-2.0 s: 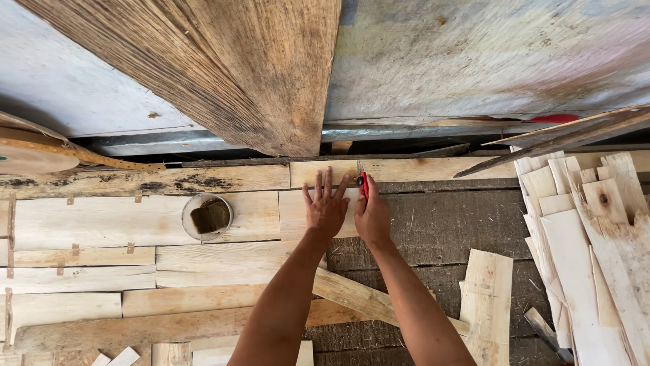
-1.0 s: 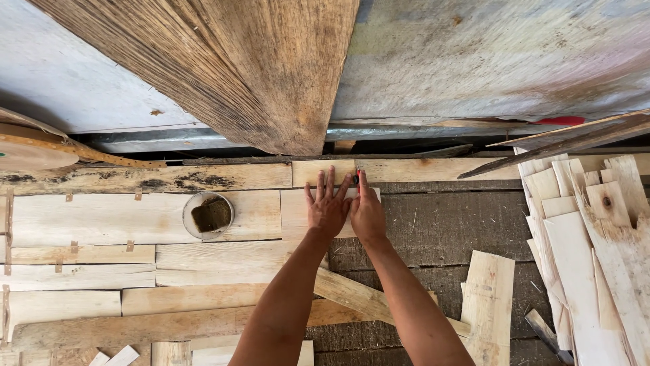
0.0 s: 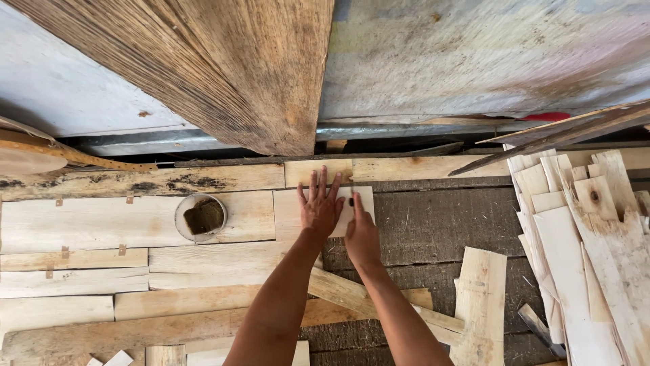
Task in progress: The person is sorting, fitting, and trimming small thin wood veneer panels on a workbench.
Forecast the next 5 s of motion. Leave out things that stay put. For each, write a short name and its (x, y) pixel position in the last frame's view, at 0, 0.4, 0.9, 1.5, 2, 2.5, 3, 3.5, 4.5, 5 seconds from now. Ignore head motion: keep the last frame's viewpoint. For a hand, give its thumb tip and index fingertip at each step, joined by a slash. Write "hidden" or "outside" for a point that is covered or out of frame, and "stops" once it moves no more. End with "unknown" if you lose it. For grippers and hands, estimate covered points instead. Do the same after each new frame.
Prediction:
red utility knife: (354, 203) (359, 168) (366, 163) (400, 211) (417, 236) (414, 247) (407, 253) (401, 256) (398, 255) (395, 254)
small rectangular tan veneer piece: (319, 172) (318, 173) (318, 173) (347, 225) (365, 244) stops
left hand: (343, 196)/(339, 171) (343, 200)/(338, 174) (344, 200)/(340, 173) (355, 235)/(353, 212) (368, 263)/(383, 243) (368, 261)/(377, 238) (367, 259)/(372, 235) (367, 268)/(383, 242) (372, 264)/(383, 243) (372, 264)/(383, 242)
right hand: (354, 219)/(357, 193) (350, 178)/(359, 181) (348, 170)/(358, 165) (382, 221)/(390, 214) (402, 245)/(409, 240) (402, 259)/(407, 252) (397, 266)/(401, 255) (398, 271)/(408, 243) (396, 268)/(406, 243) (394, 267)/(403, 242)

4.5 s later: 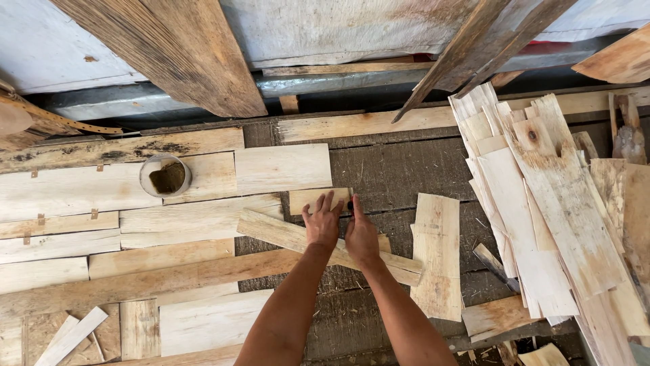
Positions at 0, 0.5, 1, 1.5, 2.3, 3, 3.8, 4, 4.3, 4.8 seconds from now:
red utility knife: (352, 206) (350, 208) (348, 210) (348, 215) (353, 219) (347, 208) (349, 207) (348, 207) (347, 207) (348, 223)
right hand: (351, 219)/(359, 194) (350, 219)/(358, 195) (349, 220)/(356, 194) (348, 227)/(355, 202) (352, 234)/(360, 207) (347, 219)/(353, 193) (349, 219)/(355, 194) (348, 219)/(355, 194) (347, 222)/(353, 195) (347, 235)/(354, 210)

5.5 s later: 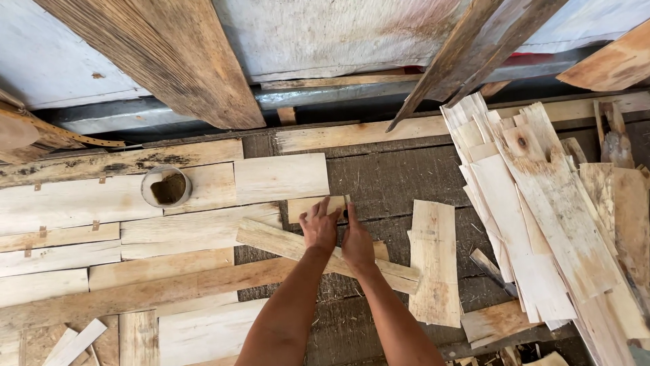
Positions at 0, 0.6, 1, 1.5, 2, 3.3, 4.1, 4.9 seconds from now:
red utility knife: (347, 213) (346, 218) (350, 230) (353, 224) (347, 221) (350, 233) (347, 220) (346, 221)
right hand: (348, 227)/(353, 202) (347, 234)/(353, 206) (348, 248)/(356, 222) (350, 239)/(358, 211) (347, 235)/(354, 210) (348, 251)/(355, 224) (346, 234)/(352, 209) (346, 235)/(353, 209)

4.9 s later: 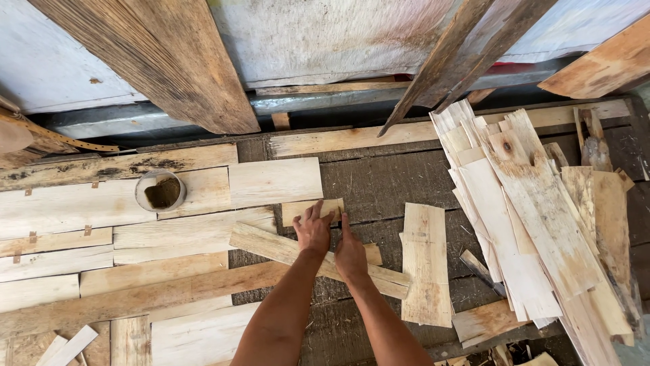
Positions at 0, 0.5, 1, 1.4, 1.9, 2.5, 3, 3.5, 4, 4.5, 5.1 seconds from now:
red utility knife: (341, 225) (341, 232) (361, 242) (368, 242) (373, 245) (379, 248) stops
small rectangular tan veneer piece: (313, 212) (313, 212) (313, 214) (315, 221) (327, 234) (312, 245) (307, 248) (304, 251) (279, 257) (280, 271) (285, 268)
tiny veneer offcut sliver: hidden hidden hidden hidden hidden hidden (339, 235) (349, 231) (328, 283) (315, 365) hidden
left hand: (322, 230)/(334, 213) (323, 229)/(333, 214) (325, 222)/(332, 213) (332, 233)/(330, 207) (346, 249)/(345, 219) (331, 260)/(331, 230) (327, 262)/(328, 232) (328, 264)/(326, 236) (307, 263)/(299, 232) (306, 275)/(295, 244) (308, 278)/(300, 248)
right hand: (341, 238)/(347, 213) (343, 247)/(347, 220) (363, 253)/(365, 249) (372, 248)/(380, 237) (357, 232)/(351, 233) (340, 241)/(342, 242) (335, 240)/(337, 243) (347, 235)/(343, 239) (327, 283)/(326, 279) outside/(321, 362) (323, 269)/(319, 263)

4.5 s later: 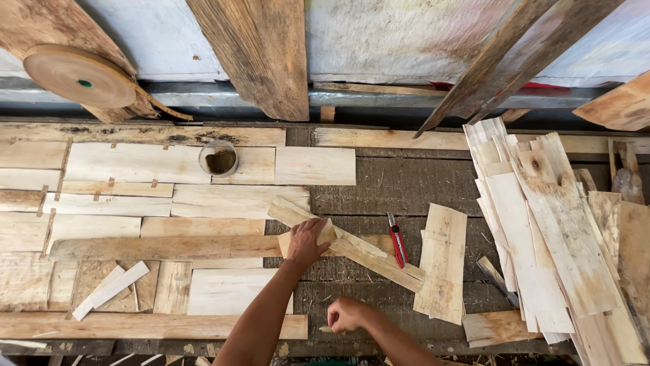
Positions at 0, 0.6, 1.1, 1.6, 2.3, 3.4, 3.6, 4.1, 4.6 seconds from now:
small rectangular tan veneer piece: (307, 238) (311, 236) (314, 214) (311, 160) (306, 139) stops
left hand: (329, 245)/(323, 218) (331, 248)/(327, 221) (322, 228)/(324, 206) (314, 176)/(316, 156) (307, 163)/(292, 145) stops
right hand: (334, 331)/(332, 326) (345, 242)/(341, 238) (340, 218)/(340, 216) (334, 165)/(336, 164) (328, 144)/(330, 141) stops

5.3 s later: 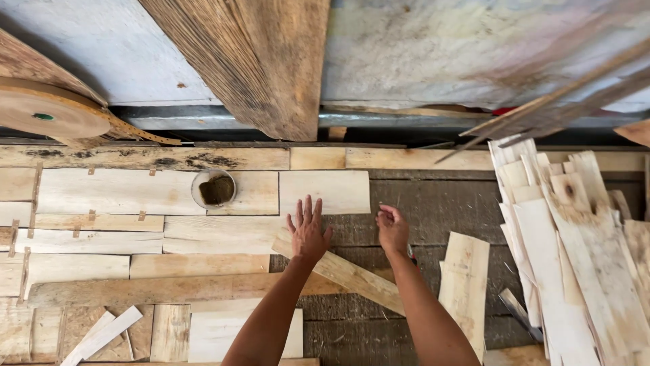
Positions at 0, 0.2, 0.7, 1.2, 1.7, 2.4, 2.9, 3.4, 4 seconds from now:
red utility knife: (410, 253) (417, 255) (418, 267) (380, 218) (365, 205) (356, 164) (350, 153) (348, 157) (349, 169)
left hand: (332, 226)/(318, 198) (340, 248)/(328, 220) (338, 243)/(326, 217) (335, 191)/(322, 169) (338, 184)/(329, 160) (337, 171)/(332, 164) (338, 170)/(336, 148) stops
right hand: (381, 212)/(381, 207) (408, 244)/(417, 238) (407, 265)/(417, 255) (374, 225)/(384, 215) (360, 217)/(369, 206) (354, 182)/(362, 164) (349, 175)/(356, 152) (349, 176)/(355, 154) (348, 190)/(355, 166)

